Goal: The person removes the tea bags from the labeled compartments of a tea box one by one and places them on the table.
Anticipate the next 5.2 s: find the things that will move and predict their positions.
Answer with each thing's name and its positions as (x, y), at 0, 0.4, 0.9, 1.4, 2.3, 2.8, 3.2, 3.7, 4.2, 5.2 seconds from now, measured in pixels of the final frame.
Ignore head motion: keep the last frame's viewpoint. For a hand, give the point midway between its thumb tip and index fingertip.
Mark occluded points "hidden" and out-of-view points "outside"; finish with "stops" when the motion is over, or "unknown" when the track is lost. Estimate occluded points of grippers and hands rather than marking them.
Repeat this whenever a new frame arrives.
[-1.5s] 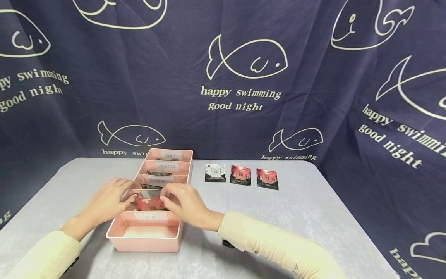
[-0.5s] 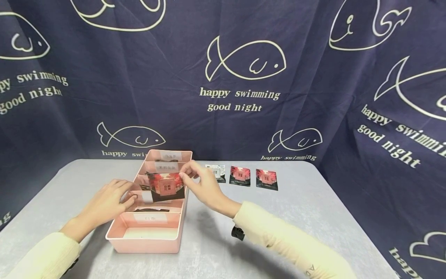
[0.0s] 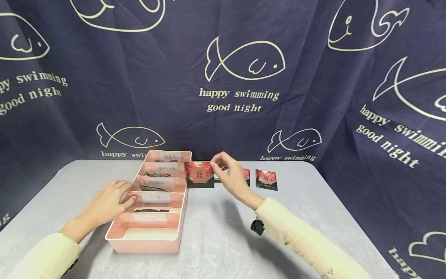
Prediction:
red tea bag: (199, 174) (224, 173) (246, 172) (267, 171) (290, 176) (291, 178) (290, 179) stops
right hand: (214, 164) (238, 162) (262, 162) (284, 161) (306, 166) (306, 166) (306, 169) (306, 171) (298, 164) (246, 174)

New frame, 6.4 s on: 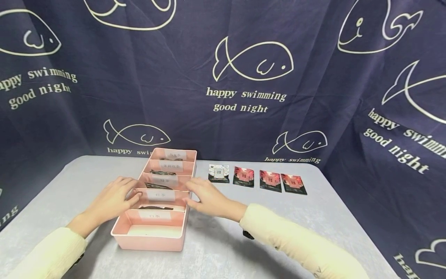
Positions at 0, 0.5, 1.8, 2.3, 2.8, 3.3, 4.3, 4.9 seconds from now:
red tea bag: (156, 208) (156, 208) (156, 208) (155, 207) (155, 206) (158, 202) (181, 175) (212, 179)
right hand: (186, 196) (171, 207) (166, 215) (165, 214) (166, 211) (170, 199) (194, 173) (223, 177)

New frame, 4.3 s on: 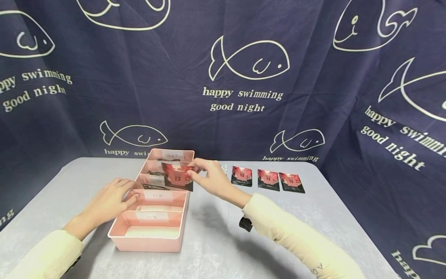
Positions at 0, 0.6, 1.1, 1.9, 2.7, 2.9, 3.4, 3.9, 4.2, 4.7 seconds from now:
red tea bag: (178, 176) (208, 179) (212, 193) (214, 193) (213, 196) (213, 197) (215, 193) stops
right hand: (191, 173) (220, 176) (223, 189) (224, 187) (226, 186) (227, 185) (223, 179) (206, 179) (194, 182) (176, 190)

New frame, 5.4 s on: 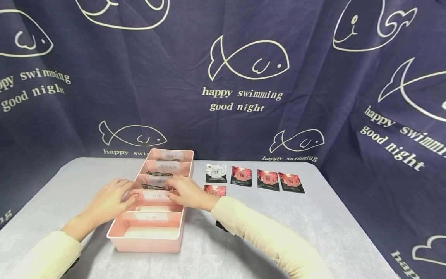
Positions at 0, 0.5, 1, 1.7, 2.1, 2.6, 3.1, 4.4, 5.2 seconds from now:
green tea bag: (153, 188) (154, 186) (154, 186) (157, 184) (163, 181) (169, 175) (175, 167) (236, 185) (242, 194)
right hand: (168, 191) (167, 192) (168, 192) (170, 185) (177, 175) (182, 165) (191, 157) (250, 176) (258, 186)

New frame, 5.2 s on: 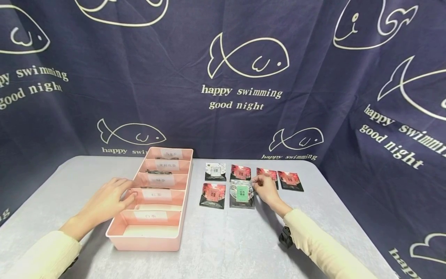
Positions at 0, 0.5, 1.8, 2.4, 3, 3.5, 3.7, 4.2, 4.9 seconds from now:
right hand: (257, 184) (258, 186) (221, 182) (197, 184) (178, 186) (172, 189) (170, 191) (169, 192) (170, 186)

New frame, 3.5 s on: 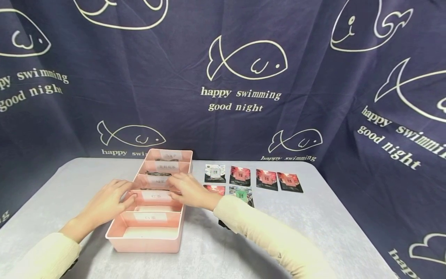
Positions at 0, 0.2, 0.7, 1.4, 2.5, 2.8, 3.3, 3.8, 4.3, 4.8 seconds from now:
green tea bag: (151, 189) (151, 189) (153, 188) (154, 186) (173, 169) (186, 170) (217, 177) (241, 186) (261, 190) (268, 195)
right hand: (172, 190) (170, 192) (168, 193) (169, 188) (187, 160) (201, 161) (230, 169) (255, 178) (275, 183) (281, 187)

